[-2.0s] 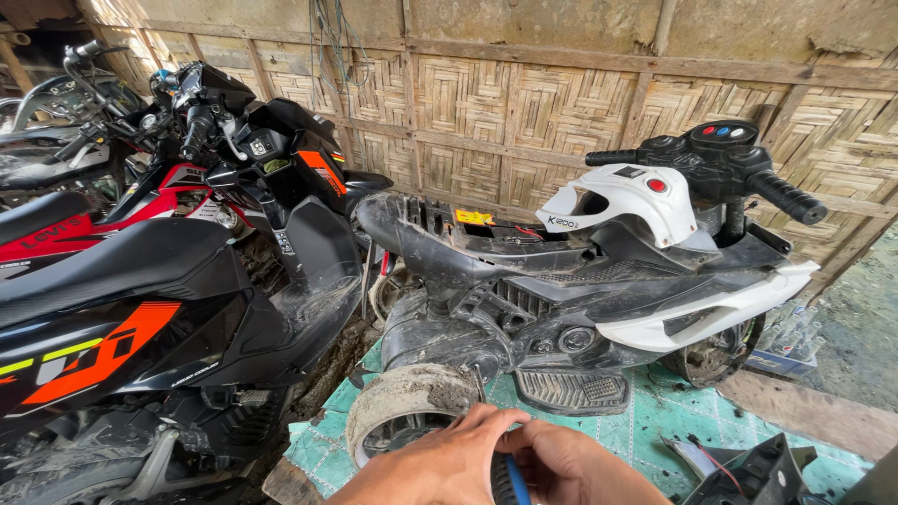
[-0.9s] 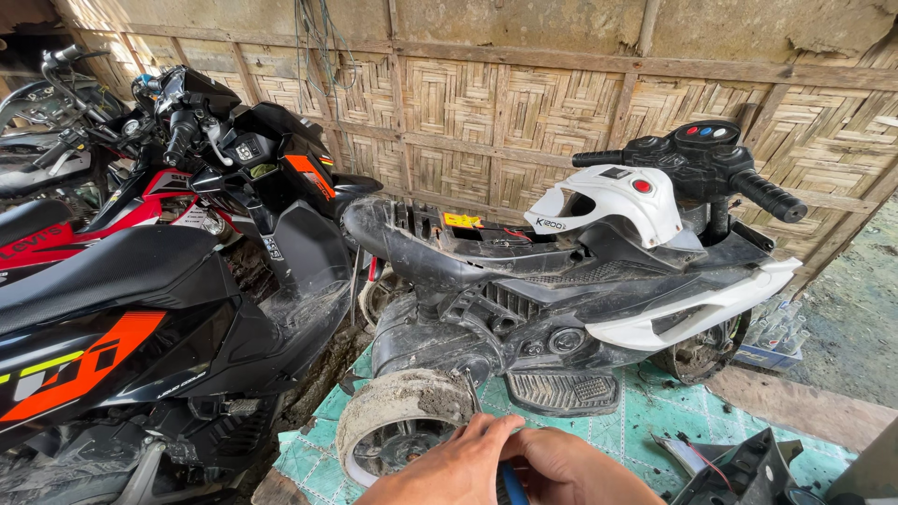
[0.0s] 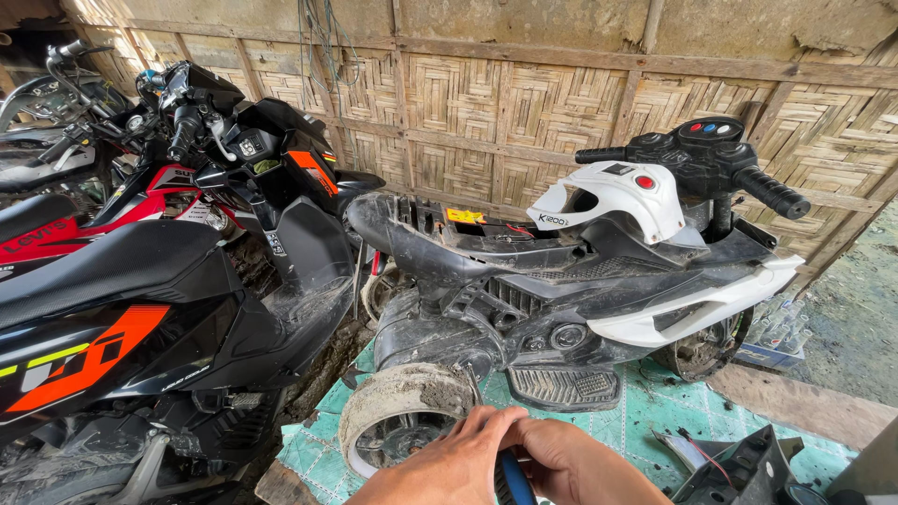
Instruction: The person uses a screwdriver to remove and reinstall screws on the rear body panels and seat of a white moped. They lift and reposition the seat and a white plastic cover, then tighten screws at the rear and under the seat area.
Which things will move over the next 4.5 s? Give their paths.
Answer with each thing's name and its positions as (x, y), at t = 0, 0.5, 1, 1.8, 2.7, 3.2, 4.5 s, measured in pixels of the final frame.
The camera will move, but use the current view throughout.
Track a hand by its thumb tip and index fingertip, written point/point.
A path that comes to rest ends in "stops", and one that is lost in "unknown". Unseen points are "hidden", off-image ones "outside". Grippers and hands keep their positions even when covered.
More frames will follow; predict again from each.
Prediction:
blue and black screwdriver: (508, 470) (503, 468) (503, 469) (516, 461) (506, 435) (428, 419) (434, 395)
left hand: outside/(510, 411) outside/(514, 411) outside/(517, 409) outside/(512, 407) (500, 402)/(487, 404) (422, 362)/(430, 388) (441, 350)/(443, 378)
right hand: (520, 430)/(495, 437) (505, 443)/(495, 442) (502, 433)/(488, 441) (497, 428)/(487, 440) (491, 436)/(496, 426) (486, 391)/(476, 386) (487, 367)/(499, 368)

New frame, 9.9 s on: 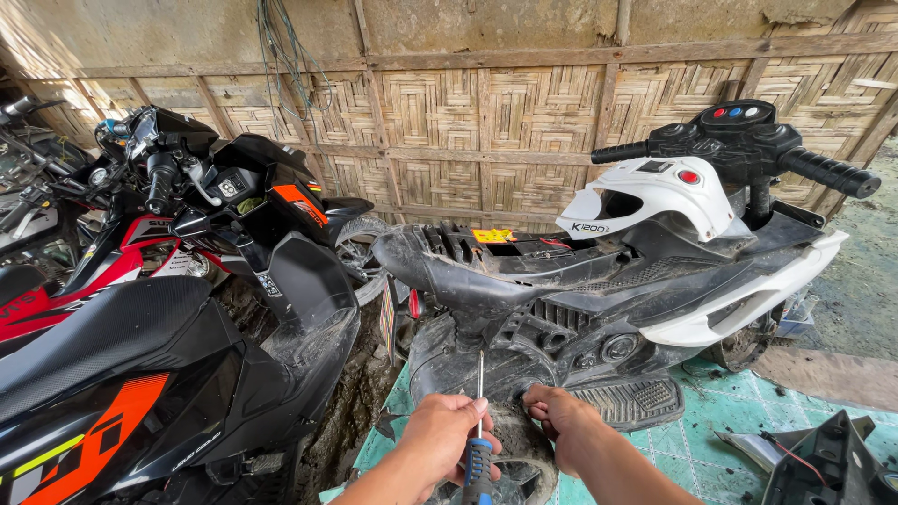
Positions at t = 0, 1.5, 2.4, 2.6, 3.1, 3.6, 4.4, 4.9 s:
blue and black screwdriver: (478, 447) (485, 404) (468, 258) (480, 260) (621, 192) (635, 190) (630, 193) (693, 207)
black and white toy motorcycle: (608, 303) (608, 303) (581, 309) (586, 306) (584, 298) (580, 294) (580, 297) (586, 299)
white plastic cover with red button: (654, 196) (654, 196) (654, 196) (654, 196) (615, 197) (608, 178) (607, 195) (635, 199)
left hand: (479, 400)/(488, 428) (493, 342)/(503, 362) (425, 258)/(404, 226) (434, 266)/(430, 237) (447, 264)/(442, 244) (450, 266)/(447, 250) (448, 266)/(447, 252) (450, 266)/(450, 242)
right hand: (521, 389)/(536, 405) (514, 336)/(512, 334) (457, 280)/(475, 270) (464, 277)/(479, 265) (620, 235)/(630, 181) (615, 214)/(649, 180) (596, 222)/(639, 203) (640, 213)/(675, 230)

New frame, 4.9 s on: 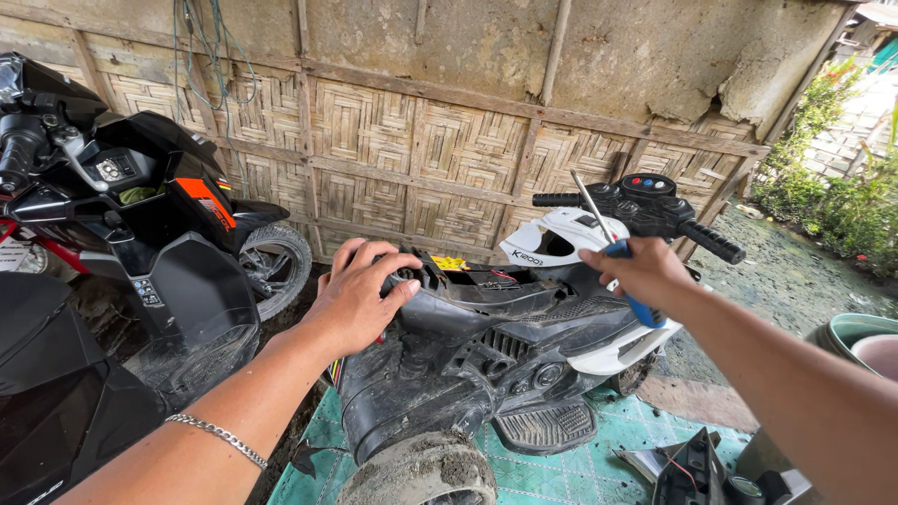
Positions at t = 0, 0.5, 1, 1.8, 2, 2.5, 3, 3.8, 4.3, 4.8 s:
blue and black screwdriver: (620, 257) (624, 367) (625, 395) (629, 361) (629, 362) (634, 367) (667, 311) (699, 306) (712, 299) (714, 302)
left hand: (414, 294)/(414, 270) (414, 293)/(412, 271) (408, 309)/(397, 268) (414, 316)/(396, 271) (414, 314)/(396, 271) (414, 318)/(394, 270) (411, 323)/(397, 272) (424, 345)/(397, 276) outside/(445, 430) outside/(436, 434)
right hand: (579, 257)/(603, 274) (597, 350)/(601, 362) (618, 357)/(624, 371) (613, 337)/(617, 345) (615, 340)/(619, 349) (618, 336)/(618, 345) (686, 269)/(682, 275) (702, 238)/(701, 253) (677, 244)/(681, 270) (683, 249)/(682, 271)

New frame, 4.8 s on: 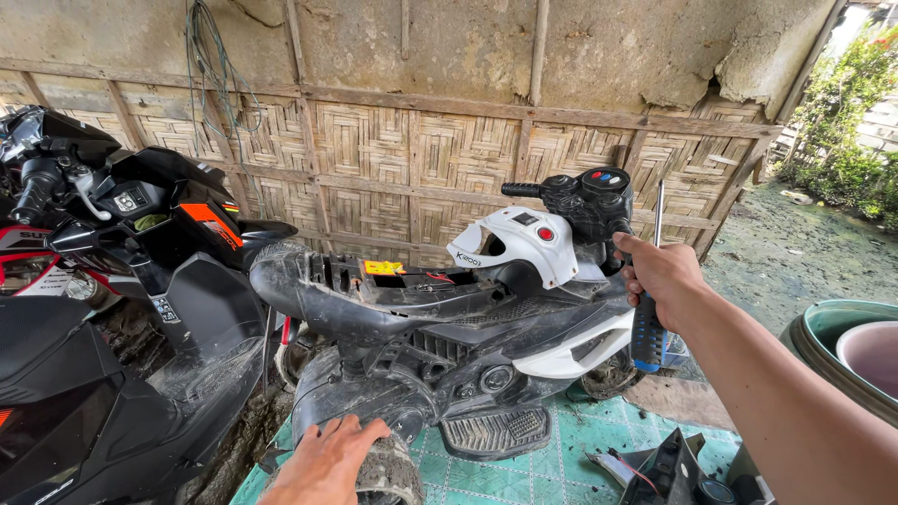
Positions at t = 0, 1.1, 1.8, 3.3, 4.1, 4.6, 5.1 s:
blue and black screwdriver: (651, 292) (581, 291) (493, 198) (574, 287) (679, 284) (646, 291) (618, 301)
white plastic cover with red button: (519, 243) (508, 243) (448, 178) (450, 235) (432, 265) stops
left hand: outside/(381, 429) (369, 490)/(373, 426) (378, 487)/(375, 425) (407, 254)/(391, 203) (388, 277)/(376, 275) (397, 489)/(377, 429) (328, 472)/(349, 428)
right hand: (618, 239)/(620, 261) (522, 255)/(555, 278) (454, 217)/(458, 208) (547, 280)/(555, 282) (623, 234)/(642, 256) (593, 246)/(602, 261) (580, 255)/(585, 262)

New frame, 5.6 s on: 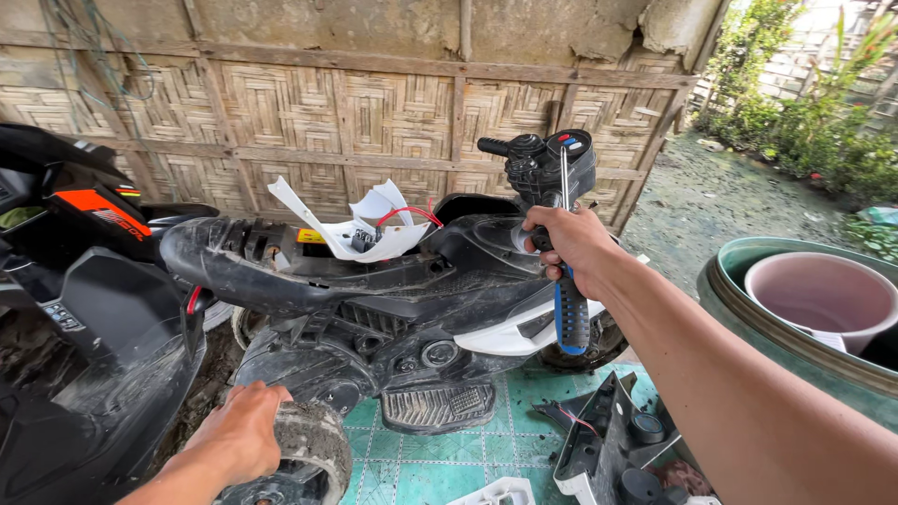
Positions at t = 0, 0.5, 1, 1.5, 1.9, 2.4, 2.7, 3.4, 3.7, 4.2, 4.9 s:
blue and black screwdriver: (568, 274) (583, 282) (591, 303) (607, 321) (579, 311) (573, 372) (594, 392) (598, 387) (598, 384) (601, 384) (582, 381)
left hand: (252, 444)/(282, 396) (253, 447)/(281, 397) (466, 362)/(447, 361) (575, 321)/(577, 332) (577, 344)/(573, 346) (511, 366)/(515, 353) (528, 366)/(524, 348) (469, 347)/(446, 353) (475, 335)/(464, 348) (509, 350)/(512, 356) (559, 338)/(568, 352)
right hand: (529, 222)/(535, 229) (539, 227)/(542, 240) (548, 207)/(546, 256) (564, 246)/(555, 279) (575, 254)/(564, 267) (566, 362)/(554, 354) (584, 375)/(569, 378) (588, 364)/(573, 364) (590, 362)/(572, 363) (594, 366)/(574, 362) (589, 371)/(587, 370)

